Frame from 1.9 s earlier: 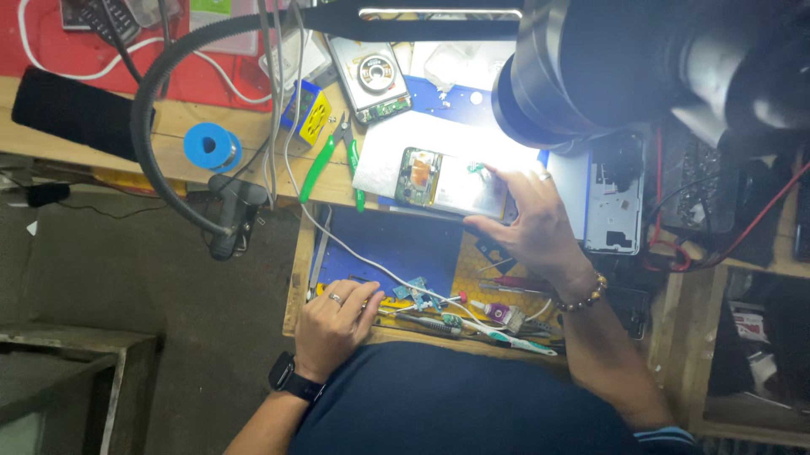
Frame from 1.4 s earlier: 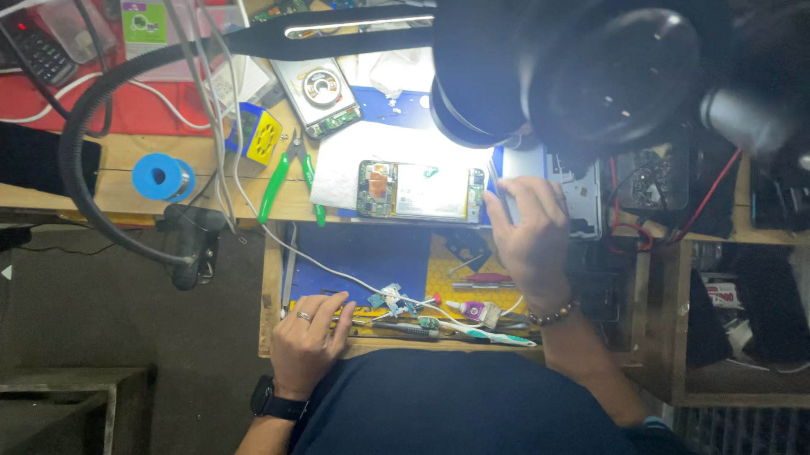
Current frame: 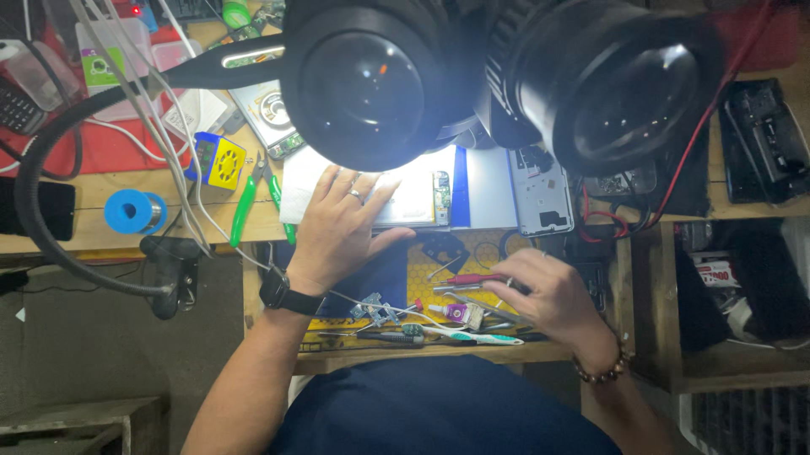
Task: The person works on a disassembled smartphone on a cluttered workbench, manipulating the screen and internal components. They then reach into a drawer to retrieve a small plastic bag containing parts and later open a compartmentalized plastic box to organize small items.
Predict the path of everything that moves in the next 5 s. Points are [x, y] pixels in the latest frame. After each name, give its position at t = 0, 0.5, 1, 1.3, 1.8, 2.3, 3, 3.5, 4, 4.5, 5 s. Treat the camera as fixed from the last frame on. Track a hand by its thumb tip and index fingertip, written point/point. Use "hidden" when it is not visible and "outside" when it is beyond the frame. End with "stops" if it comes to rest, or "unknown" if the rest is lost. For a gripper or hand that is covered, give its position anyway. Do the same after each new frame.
left hand: [410, 232]/[393, 180] [420, 222]/[397, 174] [421, 225]/[392, 169] [344, 146]/[341, 135] [342, 119]/[341, 125] [362, 178]/[365, 185] [377, 252]/[380, 264] [374, 266]/[380, 264] [337, 158]/[333, 161] [360, 91]/[333, 70] [336, 91]/[333, 86]
right hand: [490, 285]/[496, 271] [473, 138]/[506, 129] [490, 151]/[531, 120] [478, 215]/[491, 196] [466, 267]/[472, 249] [427, 247]/[424, 237] [402, 234]/[387, 250] [397, 244]/[385, 253] [425, 251]/[415, 252] [442, 273]/[433, 273] [442, 277]/[431, 277]

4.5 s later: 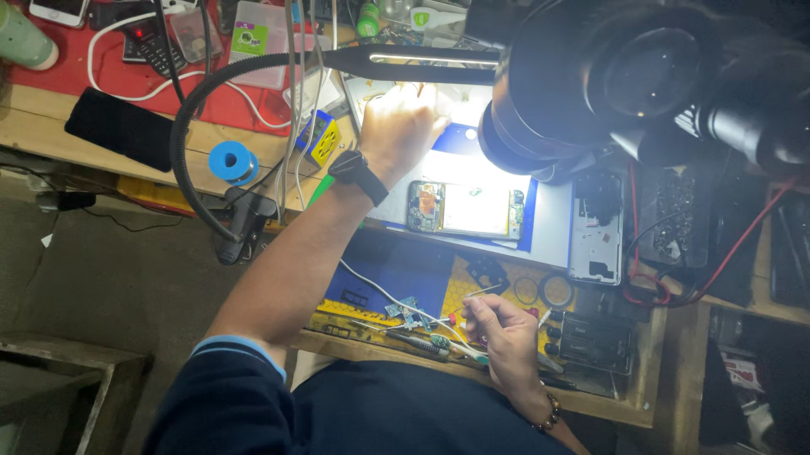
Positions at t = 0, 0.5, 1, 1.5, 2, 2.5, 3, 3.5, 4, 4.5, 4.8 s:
left hand: [448, 121]/[431, 98] [428, 116]/[427, 111] [440, 138]/[432, 136] [438, 132]/[429, 135] [444, 134]/[439, 138] [421, 275]/[420, 265] [425, 303]/[426, 287] [428, 300]/[425, 285] [426, 306]/[420, 291] [425, 305]/[424, 294] [428, 307]/[427, 303]
right hand: [476, 304]/[466, 302] [474, 308]/[463, 306] [471, 309]/[460, 307] [468, 310]/[457, 309] [470, 307]/[459, 305] [452, 288]/[450, 282] [441, 296]/[436, 289] [445, 293]/[436, 290] [445, 294]/[436, 292] [436, 310]/[425, 304] [436, 314]/[425, 307]

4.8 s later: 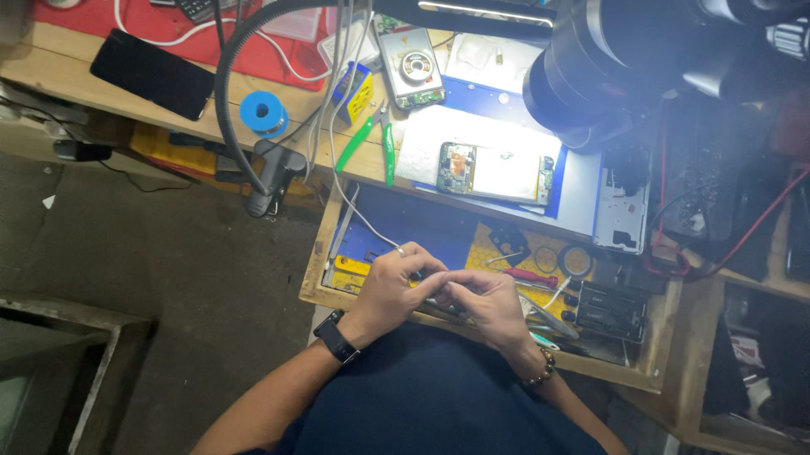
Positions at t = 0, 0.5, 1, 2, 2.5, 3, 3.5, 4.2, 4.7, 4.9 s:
translucent plastic compartment box: hidden hidden hidden outside outside outside outside outside [746, 417] [626, 374]
thin metal strip part: hidden hidden [405, 263] [386, 276] [375, 273] hidden hidden hidden hidden [429, 266]
left hand: [446, 275]/[445, 272] [431, 283]/[430, 278] [393, 246]/[398, 251] [374, 253]/[383, 265] [364, 253]/[370, 263] [363, 254]/[367, 265] [369, 255]/[372, 265] [398, 253]/[404, 263] [427, 239]/[433, 247] [416, 244]/[423, 250]
right hand: [450, 285]/[439, 278] [432, 297]/[426, 285] [558, 319]/[553, 316] outside outside outside outside outside [709, 403]/[720, 399] [665, 428]/[674, 412]

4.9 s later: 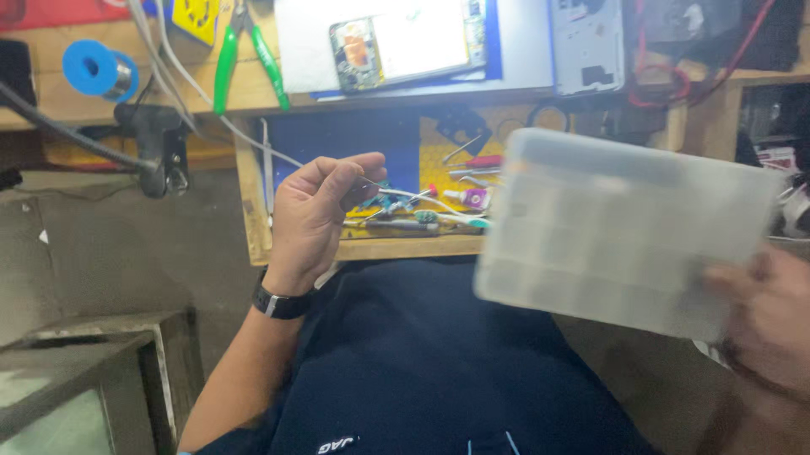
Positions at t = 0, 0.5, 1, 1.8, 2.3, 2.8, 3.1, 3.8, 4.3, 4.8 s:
translucent plastic compartment box: [626, 234] [429, 209] [413, 199] [414, 183] [409, 182] [403, 187] [403, 188] [400, 205] [414, 193] [414, 199]
thin metal strip part: [375, 185] [366, 174] [363, 180] [378, 284] [389, 275] [396, 284] [382, 288] [355, 212] [366, 190] [369, 193]
left hand: [348, 165]/[362, 169] [348, 162]/[355, 166] [345, 176]/[349, 175] [354, 275]/[369, 273] [368, 266]/[379, 260] [374, 275]/[384, 276] [362, 277]/[372, 275] [338, 215]/[341, 210] [349, 188]/[348, 179] [349, 191]/[348, 184]
right hand: [690, 270]/[701, 250] [516, 225]/[511, 194] [511, 225]/[531, 191] [515, 225]/[500, 235] [527, 210]/[515, 226] [517, 219]/[514, 236] [521, 223]/[514, 242] [573, 154]/[565, 178] [553, 186]/[528, 199] [483, 196]/[463, 198]

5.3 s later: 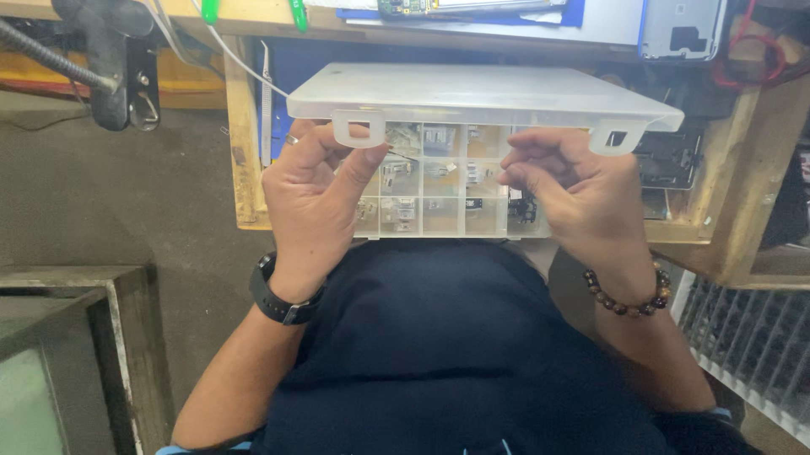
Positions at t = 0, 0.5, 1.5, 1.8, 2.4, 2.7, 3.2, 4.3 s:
left hand: [377, 152]/[371, 135] [381, 152]/[375, 136] [379, 148]/[378, 134] [376, 149]/[373, 133] [382, 153]/[378, 140] [381, 153]/[379, 145] [367, 148]/[369, 132] [328, 206]/[341, 204]
right hand: [516, 163]/[513, 141] [453, 191]/[457, 174] [392, 218]/[391, 207] [377, 217]/[375, 206] [423, 185]/[431, 147] [413, 169]/[408, 158] [498, 145]/[506, 127] [592, 183]/[594, 164]

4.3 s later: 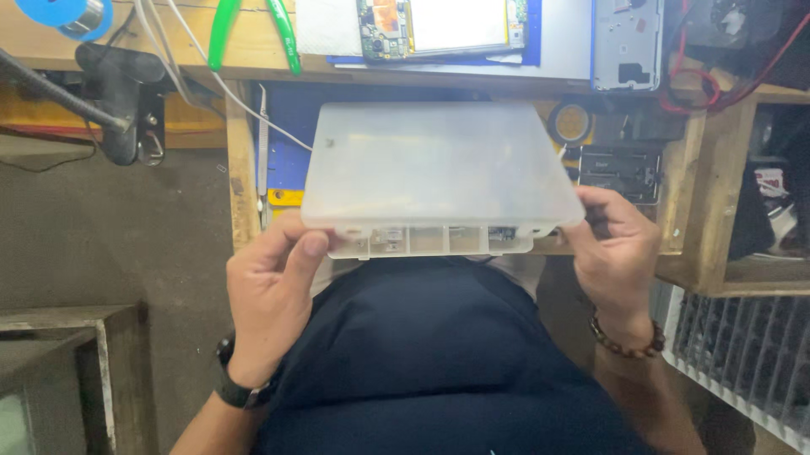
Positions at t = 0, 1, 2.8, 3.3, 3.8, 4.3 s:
translucent plastic compartment box: [437, 179] [430, 188] outside hidden hidden hidden
left hand: [320, 234]/[332, 232] [327, 253]/[325, 255] [406, 272]/[411, 236] [351, 254]/[343, 236] [347, 254]/[338, 233] [316, 249]/[307, 226]
right hand: [563, 206]/[564, 189] [526, 245]/[531, 215] outside unknown

